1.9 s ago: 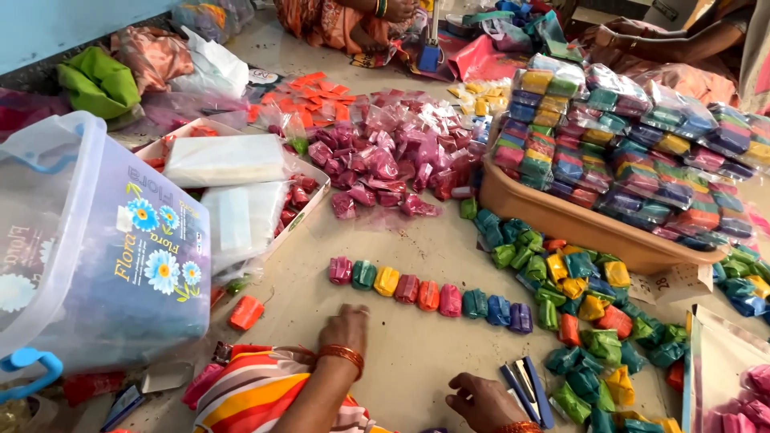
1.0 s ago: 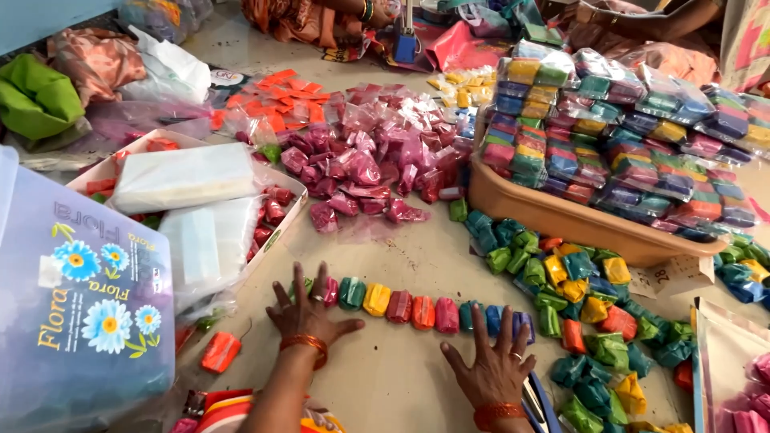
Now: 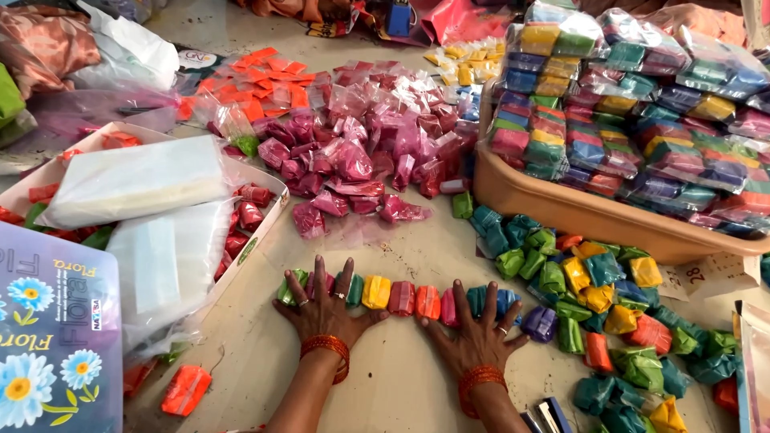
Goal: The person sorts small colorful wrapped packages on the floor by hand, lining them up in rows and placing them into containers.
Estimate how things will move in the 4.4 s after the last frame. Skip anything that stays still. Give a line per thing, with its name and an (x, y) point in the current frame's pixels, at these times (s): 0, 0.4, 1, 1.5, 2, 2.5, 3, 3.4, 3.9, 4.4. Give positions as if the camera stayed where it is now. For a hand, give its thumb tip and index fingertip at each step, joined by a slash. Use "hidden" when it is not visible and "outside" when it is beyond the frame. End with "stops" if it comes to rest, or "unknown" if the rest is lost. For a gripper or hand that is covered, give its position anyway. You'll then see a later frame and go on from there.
light green wrapped packet: hidden hidden hidden hidden hidden hidden (459, 374) (447, 387) (434, 388) (442, 398)
left hand: (386, 318)/(348, 264) (383, 317)/(338, 258) (444, 359)/(442, 309) (460, 363)/(459, 317) (448, 403)/(442, 349) outside/(432, 420) (413, 393)/(408, 390) (423, 404)/(421, 388) (427, 411)/(421, 394) (435, 404)/(423, 397)
right hand: (423, 324)/(457, 286) (533, 318)/(553, 308) (504, 297)/(506, 277) (474, 313)/(477, 291) (515, 296)/(524, 276) (548, 266)/(558, 250) (480, 394)/(466, 385) (465, 393)/(461, 371) (454, 400)/(448, 394) (456, 394)/(453, 386)

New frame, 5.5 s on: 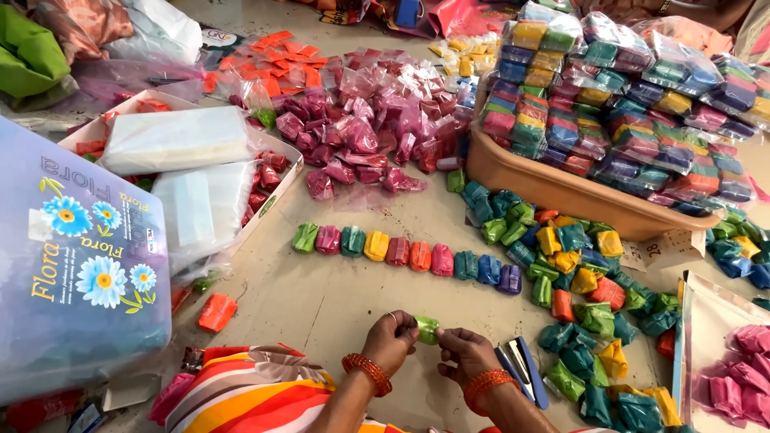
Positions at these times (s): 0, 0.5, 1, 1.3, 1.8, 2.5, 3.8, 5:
light green wrapped packet: (426, 328) (423, 344) (423, 346) (417, 351) (420, 348) (424, 358) (426, 352) (404, 351)
left hand: (417, 331)/(415, 330) (414, 338)/(405, 344) (417, 339)/(398, 333) (419, 340)/(399, 334) (414, 343)/(401, 335) (416, 349)/(421, 346) (423, 342)/(417, 339) (403, 353)/(394, 320)
right hand: (441, 329)/(441, 335) (435, 339)/(438, 348) (433, 341)/(438, 351) (431, 339)/(431, 335) (450, 338)/(446, 332) (440, 355)/(433, 346) (441, 342)/(436, 340) (433, 365)/(420, 343)

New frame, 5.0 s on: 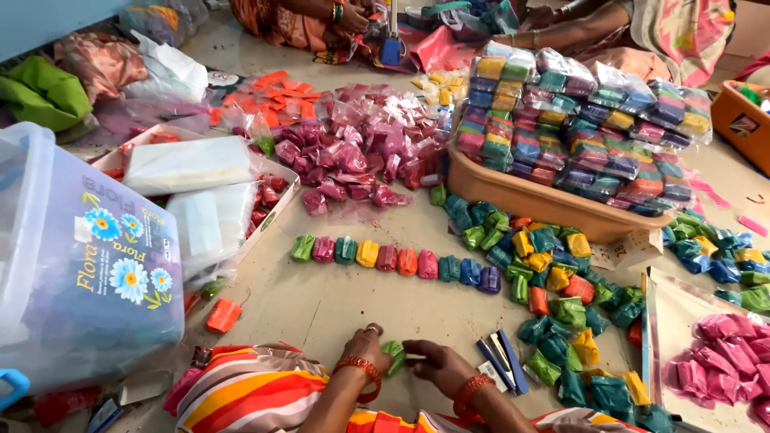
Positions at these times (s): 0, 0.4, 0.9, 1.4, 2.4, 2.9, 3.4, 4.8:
light green wrapped packet: (392, 356) (373, 348) (299, 273) stops
pink wrapped packet: hidden hidden hidden hidden hidden hidden (632, 359) (418, 344)
left hand: (391, 357)/(382, 327) (365, 347)/(372, 327) (293, 273)/(294, 261) (289, 283)/(292, 271) (330, 322)/(295, 266) (332, 321)/(291, 269) (396, 346)/(393, 331) (406, 349)/(404, 340)
right hand: (419, 368)/(407, 348) (431, 345)/(426, 335) (427, 350)/(423, 344) (428, 353)/(426, 344) (688, 405)/(687, 395) outside (629, 381)/(638, 361) (431, 348)/(432, 344)

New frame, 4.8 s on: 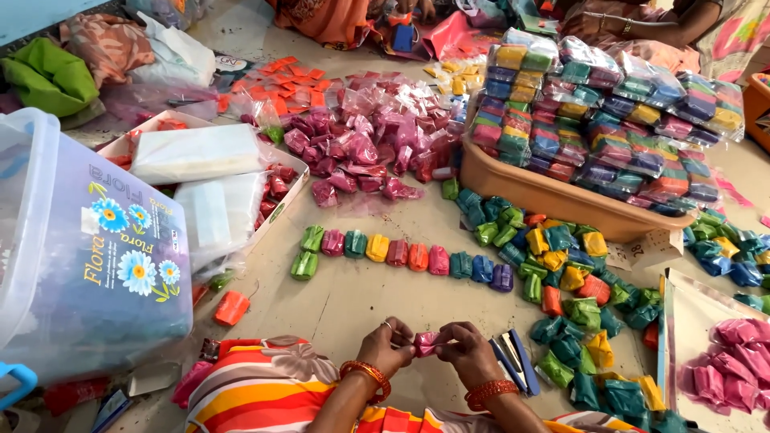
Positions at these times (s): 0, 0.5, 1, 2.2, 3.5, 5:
pink wrapped packet: (425, 344) (426, 354) (426, 355) (423, 370) (387, 322) (324, 259)
left hand: (412, 349)/(410, 339) (419, 355)/(423, 346) (417, 345)/(419, 341) (419, 362)/(408, 356) (386, 334)/(382, 321) (425, 358)/(407, 315)
right hand: (438, 349)/(439, 344) (437, 351)/(439, 348) (435, 350)/(438, 347) (433, 364)/(438, 362) (458, 335)/(453, 329) (489, 300)/(466, 289)

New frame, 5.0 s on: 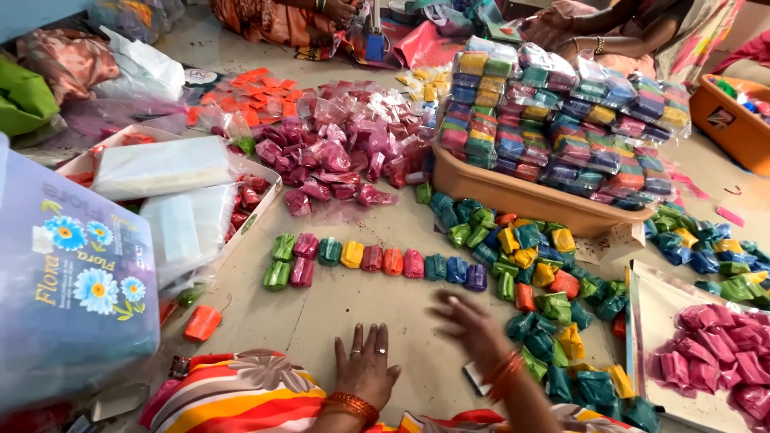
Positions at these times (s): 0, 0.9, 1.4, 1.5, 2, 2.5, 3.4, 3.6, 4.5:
teal wrapped packet: hidden (415, 342) (406, 346) (407, 346) (414, 340) (409, 343) (406, 343) (403, 351) (401, 353)
left hand: (406, 367)/(386, 325) (394, 351)/(396, 343) (398, 352)/(401, 342) (399, 355)/(403, 343) (396, 354)/(395, 343) (397, 347)/(399, 331) (396, 344)/(390, 344) (393, 350)/(386, 350) (397, 351)/(379, 343)
right hand: (465, 305)/(443, 295) (423, 337)/(427, 335) (422, 379)/(421, 335) (414, 392)/(417, 345) (445, 335)/(440, 328) (421, 344)/(424, 341) (414, 348)/(421, 348) (416, 355)/(419, 354) (412, 350)/(422, 354)

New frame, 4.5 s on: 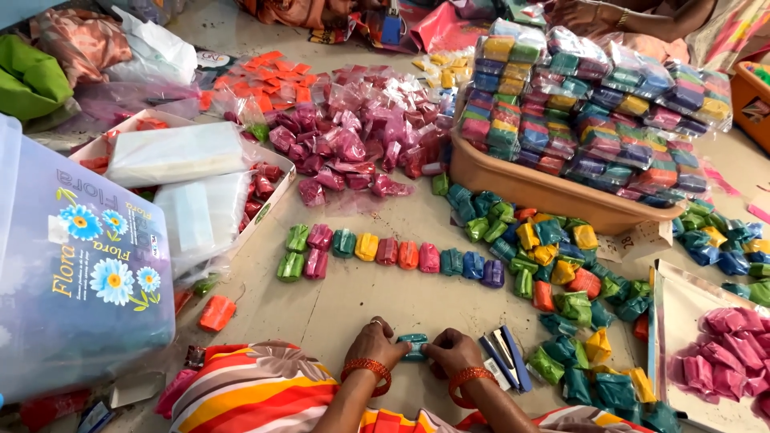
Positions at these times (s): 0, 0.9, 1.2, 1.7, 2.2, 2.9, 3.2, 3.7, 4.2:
teal wrapped packet: (413, 348) (338, 270) (339, 261) (337, 267) stops
yellow wrapped packet: (597, 346) (597, 346) (597, 346) (504, 349) (416, 352) (417, 339) (419, 343) (416, 352) (416, 354)
left hand: (409, 345)/(391, 336) (344, 286)/(342, 284) (342, 280)/(342, 275) (399, 355)/(402, 337) (403, 340)/(401, 332) (411, 352)/(404, 340) (409, 333)/(398, 326) (417, 344)/(405, 336) (412, 341)/(398, 337)
right hand: (424, 344)/(434, 349) (420, 337)/(418, 341) (430, 337)/(428, 339) (580, 331)/(600, 330) (436, 341)/(434, 328) (429, 345)/(430, 345) (435, 333)/(435, 334) (422, 344)/(429, 347) (426, 343)/(436, 347)

